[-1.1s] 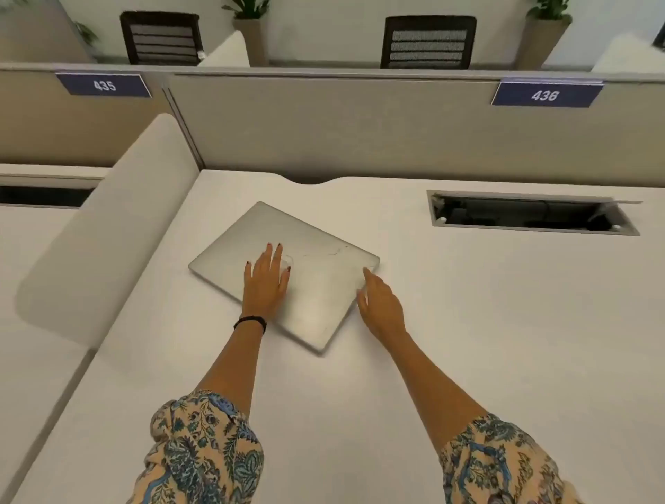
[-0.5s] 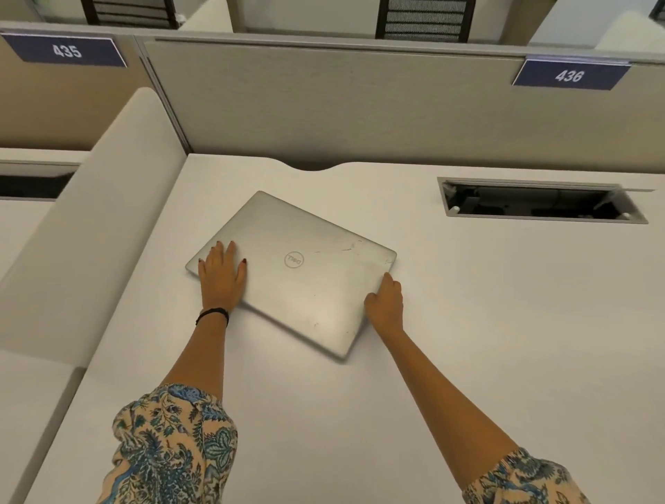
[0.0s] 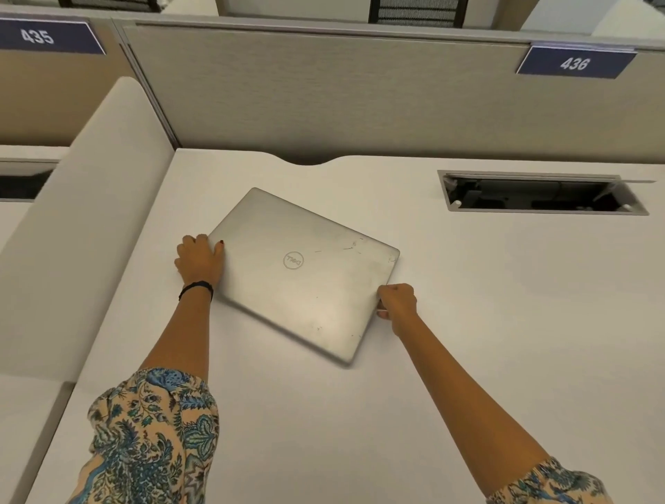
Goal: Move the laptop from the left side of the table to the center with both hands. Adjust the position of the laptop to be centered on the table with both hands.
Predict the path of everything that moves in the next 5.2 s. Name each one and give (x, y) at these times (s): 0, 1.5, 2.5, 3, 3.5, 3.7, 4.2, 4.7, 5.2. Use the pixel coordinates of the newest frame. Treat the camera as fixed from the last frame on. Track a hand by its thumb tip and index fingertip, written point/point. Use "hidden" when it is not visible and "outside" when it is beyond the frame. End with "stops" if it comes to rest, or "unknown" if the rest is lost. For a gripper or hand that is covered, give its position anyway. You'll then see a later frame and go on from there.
silver Dell laptop: (293, 265) (302, 268) (406, 310) (501, 333) (515, 334) (515, 335) (520, 337) (519, 337) (515, 337)
left hand: (218, 243)/(202, 243) (213, 234)/(216, 260) (321, 288)/(311, 317) (421, 330)/(417, 361) (447, 339)/(448, 377) (455, 339)/(453, 378) (459, 340)/(457, 384) (454, 335)/(437, 348) (450, 333)/(427, 337)
right hand: (384, 295)/(382, 295) (392, 272)/(389, 281) (510, 298)/(497, 310) (607, 299)/(590, 321) (600, 290)/(598, 310) (607, 297)/(601, 314) (621, 309)/(612, 319) (634, 326)/(625, 309) (622, 320)/(614, 319)

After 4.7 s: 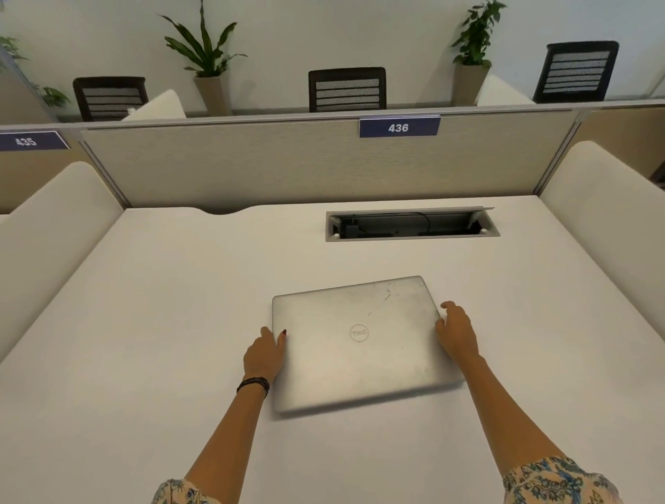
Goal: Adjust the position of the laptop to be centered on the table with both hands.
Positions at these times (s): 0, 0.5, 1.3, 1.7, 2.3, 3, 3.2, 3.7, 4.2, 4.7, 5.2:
silver Dell laptop: (359, 339) (359, 339) (359, 338) (360, 338) (360, 340) (355, 339) (346, 335) (338, 326) stops
left hand: (283, 332)/(271, 344) (284, 332)/(271, 337) (281, 325)/(269, 346) (280, 321)/(271, 342) (286, 327)/(272, 345) (281, 321)/(267, 340) (276, 315)/(260, 332) (270, 304)/(254, 320) stops
right hand: (443, 322)/(443, 309) (437, 317)/(441, 320) (431, 315)/(438, 324) (429, 315)/(437, 326) (429, 311)/(438, 328) (427, 314)/(439, 329) (420, 314)/(433, 328) (410, 306)/(423, 319) (411, 306)/(427, 319) (418, 313)/(429, 328) (420, 315)/(430, 331)

